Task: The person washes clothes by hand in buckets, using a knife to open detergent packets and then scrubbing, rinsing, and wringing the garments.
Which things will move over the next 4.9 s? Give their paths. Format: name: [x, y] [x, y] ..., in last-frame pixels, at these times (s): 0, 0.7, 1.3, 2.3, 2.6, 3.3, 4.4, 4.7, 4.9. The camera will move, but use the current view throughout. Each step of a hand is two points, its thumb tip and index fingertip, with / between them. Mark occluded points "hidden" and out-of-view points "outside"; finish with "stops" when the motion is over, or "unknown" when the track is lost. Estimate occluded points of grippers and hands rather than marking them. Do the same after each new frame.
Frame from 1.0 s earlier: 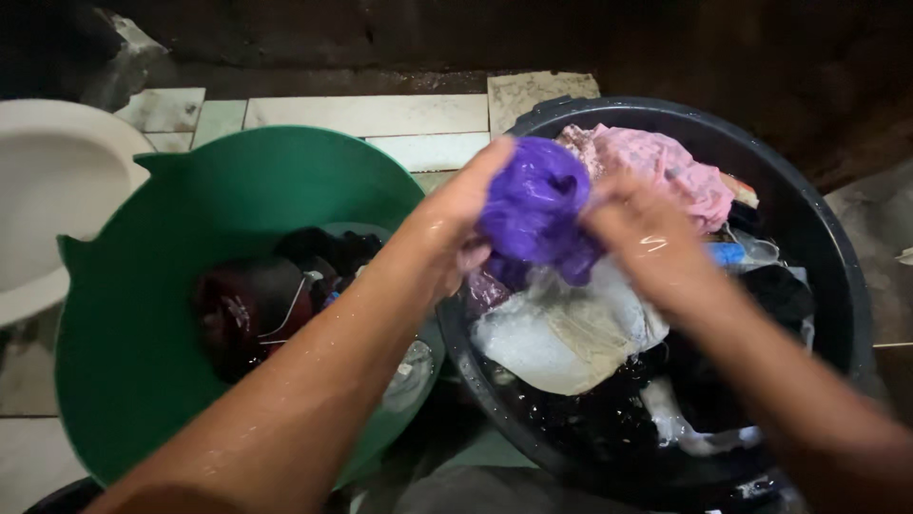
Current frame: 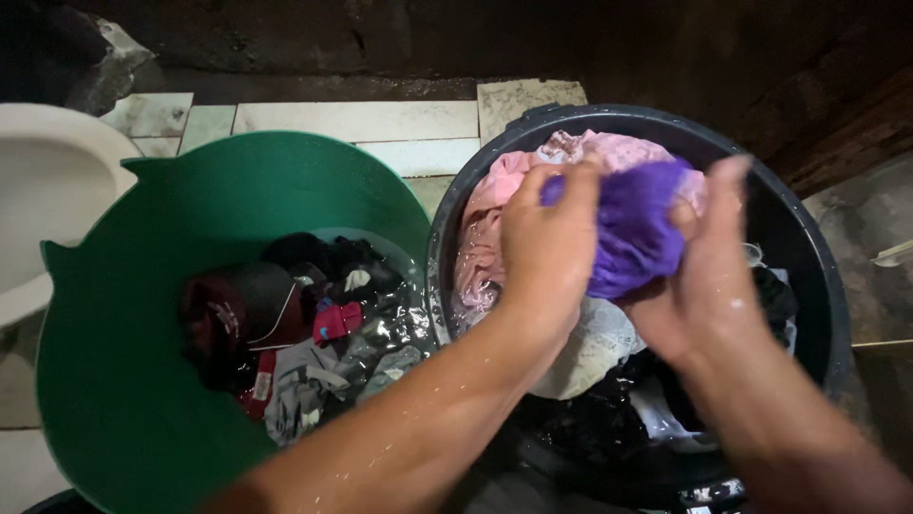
purple garment: [631, 226] [594, 225] [345, 311] stops
cream lace garment: [592, 347] [592, 347] [563, 305] [547, 275] [562, 279] [612, 250] [655, 240] [668, 173] [645, 176]
left hand: [588, 168]/[596, 189] [538, 169]/[565, 200] [528, 239]/[520, 223] [531, 326]/[522, 326] [535, 249]/[548, 222] [550, 182]/[554, 186] [658, 223]/[633, 188] [657, 146]/[644, 165] [622, 148]/[623, 185]
right hand: [682, 170]/[642, 172] [593, 176]/[604, 159] [572, 260]/[589, 221] [552, 299]/[550, 286] [609, 216]/[600, 239] [669, 195]/[633, 202] [739, 133]/[654, 149] [679, 134]/[657, 139] [678, 118]/[655, 144]

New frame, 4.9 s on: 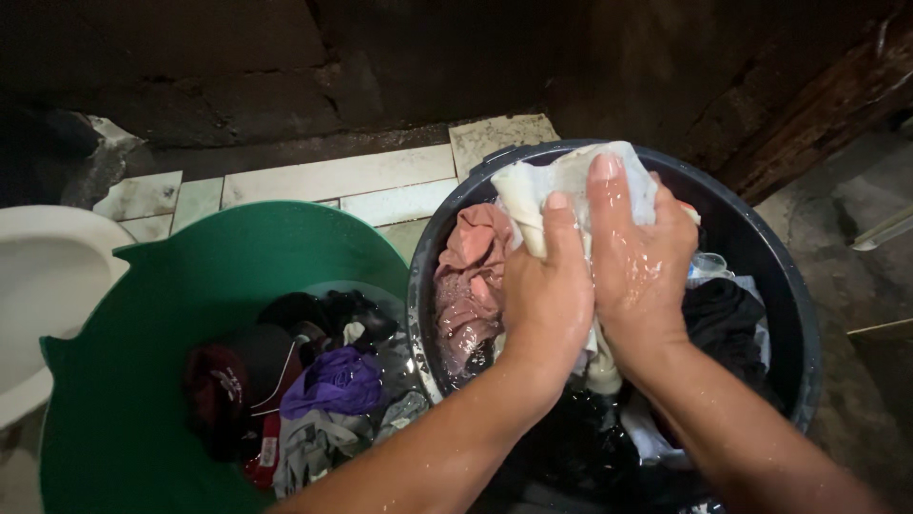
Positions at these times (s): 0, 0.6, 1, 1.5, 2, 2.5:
cream lace garment: [578, 221] [271, 301] [348, 388] stops
black garment: [725, 331] [725, 331] [683, 378] [547, 286] [536, 292] [566, 361]
left hand: [556, 197]/[573, 223] [197, 236]/[206, 275] [417, 294]/[429, 285] [448, 199]/[450, 216] [546, 403]/[563, 293] [543, 369]/[556, 313]
right hand: [599, 165]/[588, 187] [568, 288]/[582, 270] [622, 331]/[639, 324] [668, 247]/[672, 241] [576, 344]/[579, 327] [563, 324]/[564, 313]

